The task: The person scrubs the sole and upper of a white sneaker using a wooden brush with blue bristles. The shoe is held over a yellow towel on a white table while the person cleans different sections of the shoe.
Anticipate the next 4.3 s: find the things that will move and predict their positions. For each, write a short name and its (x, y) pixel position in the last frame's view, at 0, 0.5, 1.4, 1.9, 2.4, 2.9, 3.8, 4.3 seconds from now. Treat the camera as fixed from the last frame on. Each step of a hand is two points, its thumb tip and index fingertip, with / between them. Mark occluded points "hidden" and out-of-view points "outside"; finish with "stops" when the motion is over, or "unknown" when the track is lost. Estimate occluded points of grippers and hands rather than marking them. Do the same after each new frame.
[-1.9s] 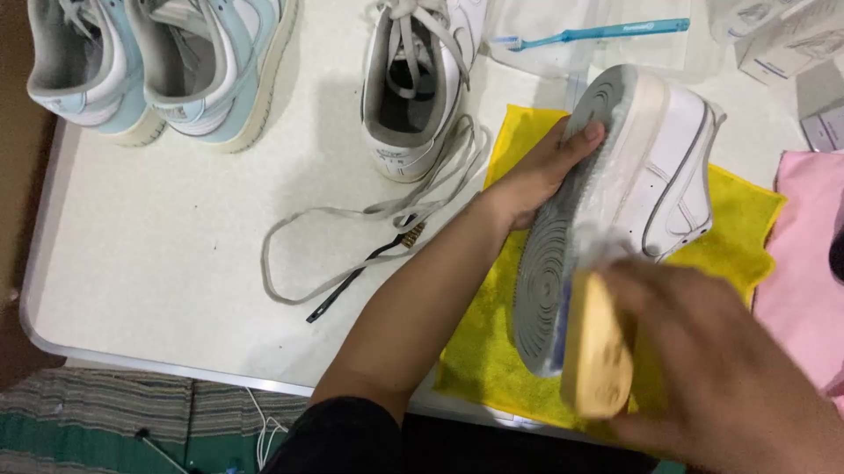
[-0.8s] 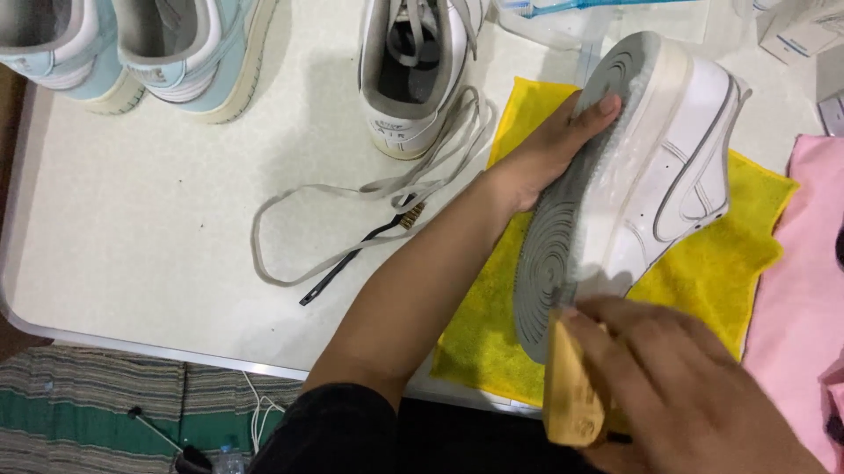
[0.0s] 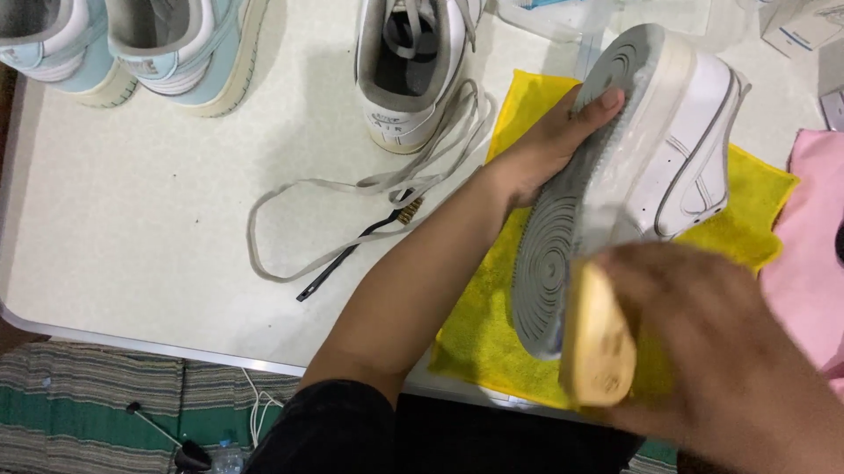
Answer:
wooden brush with blue bristles: (597, 332) (573, 370) (636, 286) (627, 296) (630, 309) (645, 229) (623, 265) (623, 339)
left hand: (618, 95)/(639, 101) (619, 97)/(635, 96) (622, 99)/(627, 95) (627, 94)/(636, 91) (627, 101)/(640, 103) (622, 99)/(631, 96) (621, 99)/(635, 93) (609, 109)/(629, 93)
right hand: (587, 413)/(600, 267) (560, 435)/(568, 312) (635, 361)/(663, 207) (627, 377)/(628, 215) (633, 386)/(634, 232) (642, 318)/(680, 161) (610, 347)/(669, 185) (601, 386)/(689, 297)

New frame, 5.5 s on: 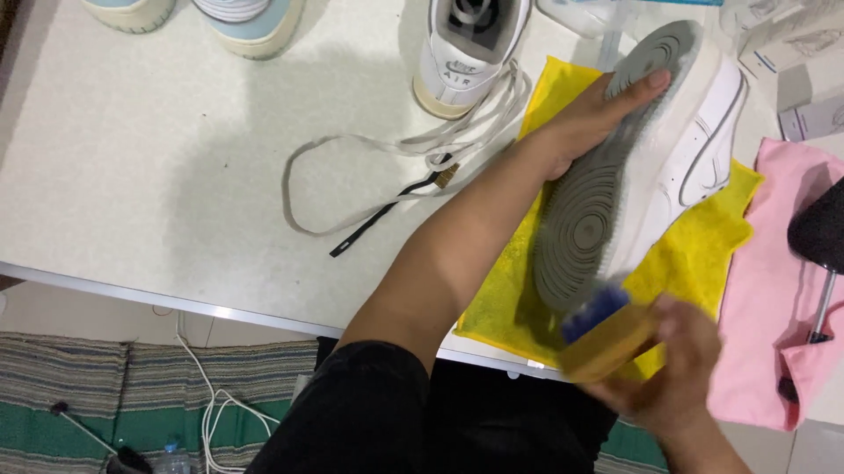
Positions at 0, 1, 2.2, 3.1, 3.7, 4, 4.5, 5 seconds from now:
wooden brush with blue bristles: (605, 336) (669, 265) (681, 157) (652, 228) (592, 336) (670, 201) (755, 57) (633, 290)
left hand: (662, 76)/(643, 74) (661, 79)/(652, 76) (677, 69)/(662, 89) (677, 71)/(655, 89) (670, 74)/(659, 91) (669, 75)/(656, 85) (668, 71)/(657, 98) (674, 75)/(663, 98)
right hand: (577, 368)/(673, 317) (626, 318)/(731, 215) (645, 220)/(741, 94) (618, 292)/(688, 162) (558, 369)/(644, 319) (622, 258)/(735, 141) (700, 123)/outside (582, 326)/(700, 245)

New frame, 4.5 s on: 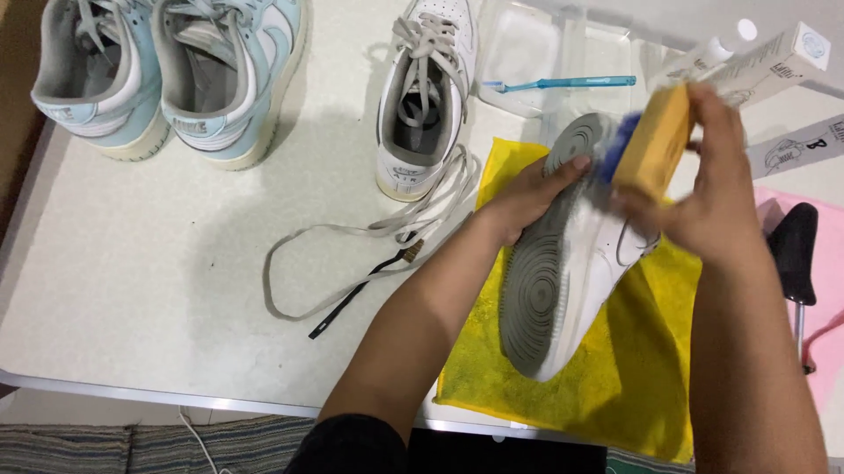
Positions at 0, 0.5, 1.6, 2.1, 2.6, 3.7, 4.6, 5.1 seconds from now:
wooden brush with blue bristles: (648, 147) (586, 355) (560, 407) (585, 343) (662, 110) (526, 25) (752, 147) (667, 152)
right hand: (617, 201)/(685, 83) (548, 391)/(635, 310) (534, 442)/(603, 389) (575, 407)/(607, 287) (619, 164)/(710, 51) (500, 61)/(564, 1) (794, 186)/(737, 89) (631, 208)/(714, 99)

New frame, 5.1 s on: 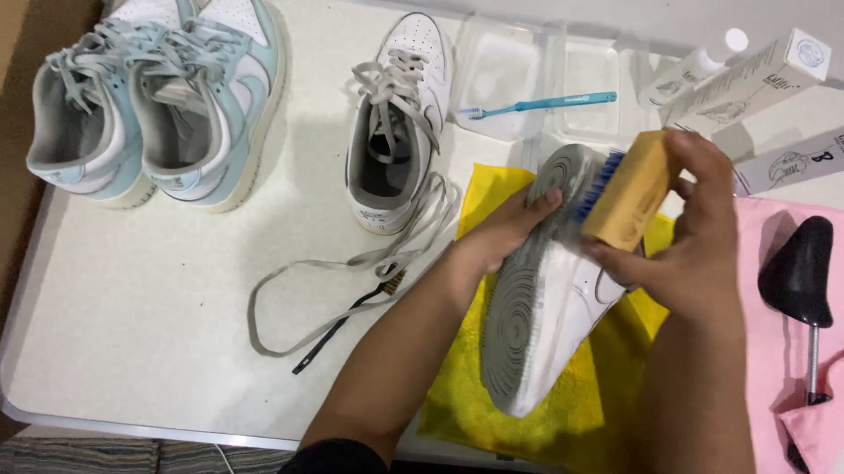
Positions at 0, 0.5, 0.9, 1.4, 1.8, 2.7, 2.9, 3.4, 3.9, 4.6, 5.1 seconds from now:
wooden brush with blue bristles: (628, 192) (612, 210) (619, 195) (594, 253) (600, 242) (650, 159) (617, 232) (585, 256) (579, 316) (578, 308) (576, 305)
left hand: (559, 191)/(568, 188) (563, 191)/(569, 194) (565, 191)/(569, 200) (569, 188)/(582, 205) (565, 192)/(576, 206) (567, 201)/(583, 207) (565, 197)/(582, 206) (569, 198)/(587, 207) (562, 198)/(577, 194) stops
right hand: (597, 247)/(669, 140) (591, 269)/(643, 157) (591, 249)/(650, 156) (585, 323)/(592, 212) (595, 298)/(615, 198) (616, 206)/(684, 131) (612, 305)/(618, 205) (567, 325)/(582, 218) (580, 393)/(571, 266) (570, 375)/(567, 261) (566, 376)/(566, 258)

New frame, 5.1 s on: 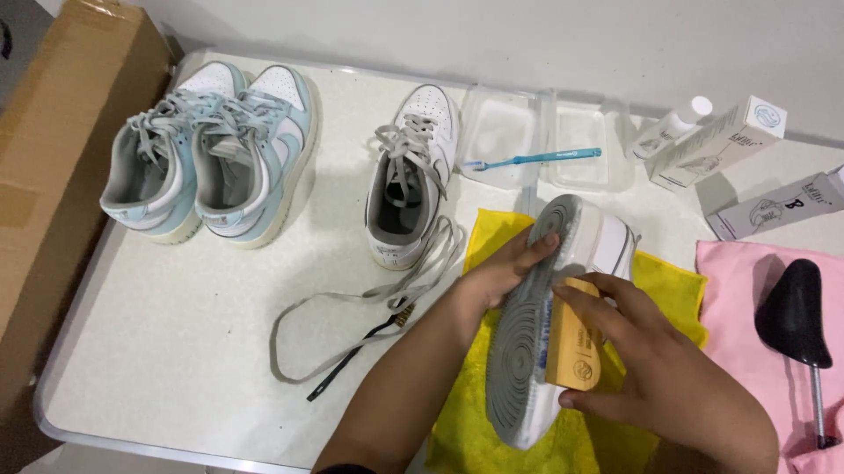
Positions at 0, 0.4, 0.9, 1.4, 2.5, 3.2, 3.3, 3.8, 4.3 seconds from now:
wooden brush with blue bristles: (571, 334) (570, 333) (568, 333) (567, 333) (574, 311) (572, 325) stops
left hand: (559, 233)/(572, 233) (559, 233)/(567, 229) (557, 234)/(554, 226) (556, 232)/(549, 225) (557, 235)/(567, 231) (556, 234)/(561, 227) stops
right hand: (565, 403)/(560, 290) (566, 402)/(561, 293) (562, 402)/(557, 292) (561, 402)/(556, 291) (568, 380)/(567, 273) (571, 401)/(570, 279) (569, 399)/(569, 277) (569, 399)/(570, 275) (576, 403)/(577, 271)

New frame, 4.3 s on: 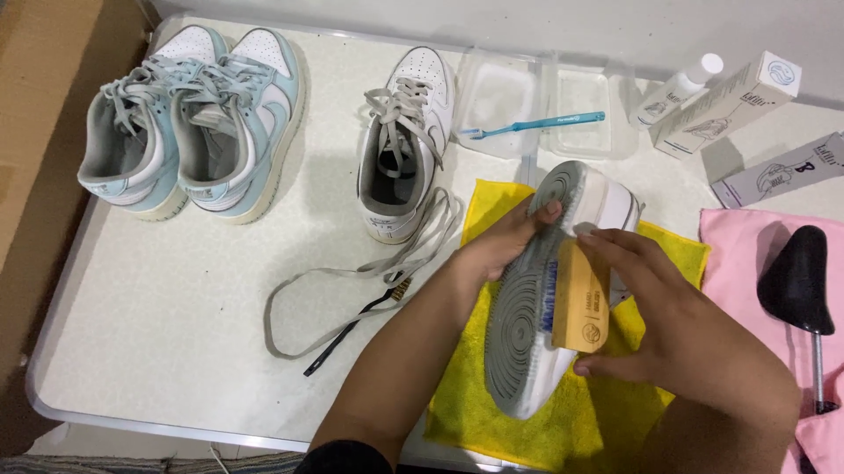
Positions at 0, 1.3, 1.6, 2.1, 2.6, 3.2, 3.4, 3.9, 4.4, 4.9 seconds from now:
wooden brush with blue bristles: (578, 295) (580, 295) (578, 297) (568, 332) (579, 269) (585, 251) (562, 316) (566, 346) (568, 341) (567, 337)
left hand: (559, 200)/(559, 197) (559, 201)/(563, 195) (561, 198)/(565, 200) (558, 200)/(569, 195) (559, 200)/(565, 201) (557, 200)/(563, 199) (556, 199)/(567, 201) (557, 200)/(557, 199) (547, 189)/(563, 202) (532, 184)/(552, 203)
right hand: (577, 373)/(579, 238) (711, 186)/(764, 149) (574, 366)/(573, 239) (558, 389)/(556, 276) (563, 319)/(587, 219) (567, 308)/(596, 191) (551, 380)/(549, 262) (563, 413)/(545, 285) stops

